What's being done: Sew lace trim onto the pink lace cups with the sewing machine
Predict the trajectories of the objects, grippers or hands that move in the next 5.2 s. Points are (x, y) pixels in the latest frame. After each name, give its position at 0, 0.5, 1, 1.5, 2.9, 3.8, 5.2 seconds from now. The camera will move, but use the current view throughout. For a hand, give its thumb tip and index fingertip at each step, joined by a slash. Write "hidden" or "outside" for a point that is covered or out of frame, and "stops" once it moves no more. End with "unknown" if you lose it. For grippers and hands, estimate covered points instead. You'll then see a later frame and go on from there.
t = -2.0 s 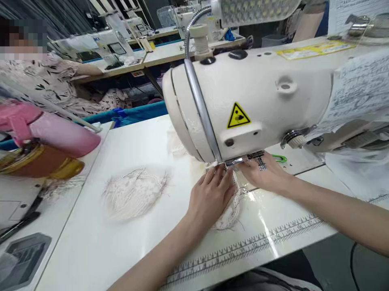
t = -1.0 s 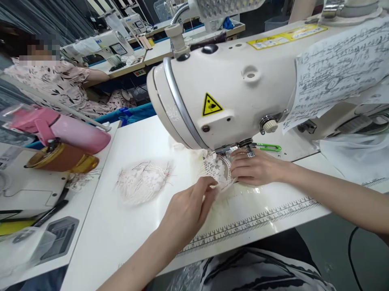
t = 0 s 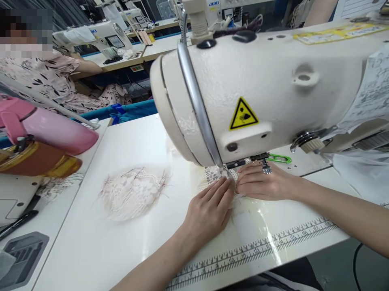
pink lace cup: (219, 178) (222, 178) (224, 186) (222, 187) (221, 179) (216, 178) (219, 180)
left hand: (229, 201)/(235, 190) (229, 197)/(236, 185) (220, 168)/(218, 175) (219, 164)/(217, 164) (228, 200)/(234, 183) (219, 194)/(227, 176) (227, 195)/(234, 179)
right hand: (241, 190)/(241, 193) (244, 184)/(242, 185) stops

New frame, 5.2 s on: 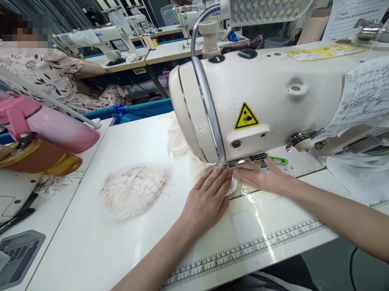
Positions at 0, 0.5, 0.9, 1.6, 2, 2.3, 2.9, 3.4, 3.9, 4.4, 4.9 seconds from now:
pink lace cup: (219, 179) (218, 177) (217, 179) (219, 180) (216, 177) (217, 177) (215, 177) (217, 175) (214, 173) stops
left hand: (227, 194)/(233, 178) (218, 187)/(226, 179) (219, 186)/(225, 173) (216, 188)/(223, 187) (220, 191)/(228, 175) (214, 190)/(225, 175) (221, 190)/(224, 172) (224, 188)/(226, 171) (225, 188)/(233, 174) (219, 187)/(227, 175) (221, 187)/(227, 175)
right hand: (244, 167)/(238, 176) (241, 173)/(231, 178) (230, 181)/(232, 181) (233, 185)/(227, 179) (236, 182)/(228, 188) (232, 184)/(227, 188) (236, 181)/(230, 186) (241, 172)/(237, 177) (245, 167)/(236, 176) (240, 175)/(228, 178) (237, 179)/(228, 181)

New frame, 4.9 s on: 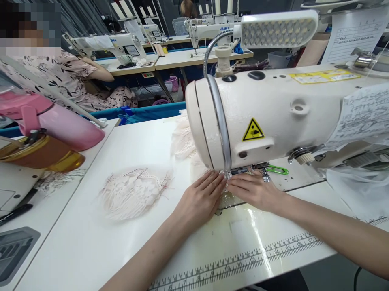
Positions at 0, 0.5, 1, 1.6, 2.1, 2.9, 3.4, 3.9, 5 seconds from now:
pink lace cup: (214, 178) (212, 176) (210, 174) (209, 172) (209, 173) (207, 171) (210, 169) (213, 167) hidden
pink lace cup: (134, 193) (134, 193) (134, 193) (134, 193) (134, 193) (134, 193) (134, 193) (134, 193) (230, 218)
left hand: (221, 193)/(229, 181) (220, 190)/(226, 178) (226, 191)/(229, 178) (229, 190)/(229, 176) (227, 193)/(229, 178) (226, 188)/(227, 174) unknown
right hand: (238, 186)/(229, 187) (239, 182)/(229, 185) (251, 175)/(233, 179) (240, 173)/(232, 178) (235, 187)/(232, 179) (240, 178)/(234, 174) unknown

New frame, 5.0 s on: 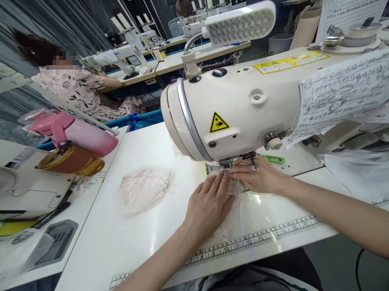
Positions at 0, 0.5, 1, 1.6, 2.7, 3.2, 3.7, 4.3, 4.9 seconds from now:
pink lace cup: (226, 206) (219, 191) (219, 190) (218, 182) (218, 182) (221, 181) (216, 180) (215, 178) (213, 176)
left hand: (232, 196)/(229, 178) (229, 187)/(227, 170) (228, 187)/(226, 169) (202, 211)/(210, 202) (214, 192)/(227, 174) (222, 191)/(230, 171) (218, 191)/(230, 177) (210, 190)/(224, 174) (221, 191)/(224, 172)
right hand: (241, 173)/(235, 179) (242, 173)/(230, 172) (239, 172)/(229, 174) (241, 176)/(228, 178) (238, 174)/(232, 181) (238, 172)/(240, 178) unknown

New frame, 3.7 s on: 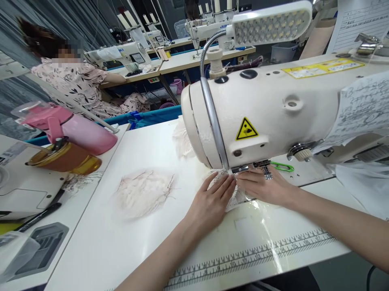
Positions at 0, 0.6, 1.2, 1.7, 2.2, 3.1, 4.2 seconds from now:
pink lace cup: (224, 186) (222, 184) (220, 182) (223, 181) (221, 178) (219, 180) (218, 182)
left hand: (225, 198)/(237, 182) (216, 196)/(230, 179) (228, 197)/(231, 177) (230, 197)/(234, 178) (231, 192)/(234, 175) (224, 195)/(230, 186) (228, 202)/(233, 193)

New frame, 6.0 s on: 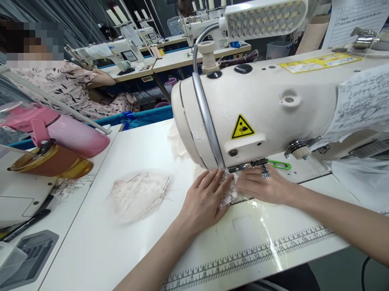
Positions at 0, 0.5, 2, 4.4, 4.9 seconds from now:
pink lace cup: (219, 184) (214, 177) (210, 172) stops
left hand: (226, 200)/(232, 176) (228, 198)/(234, 190) (226, 194)/(231, 176) (174, 193)/(177, 189) (104, 197)/(115, 199)
right hand: (240, 182)/(243, 187) (243, 180)/(239, 187) (238, 173)/(230, 176) unknown

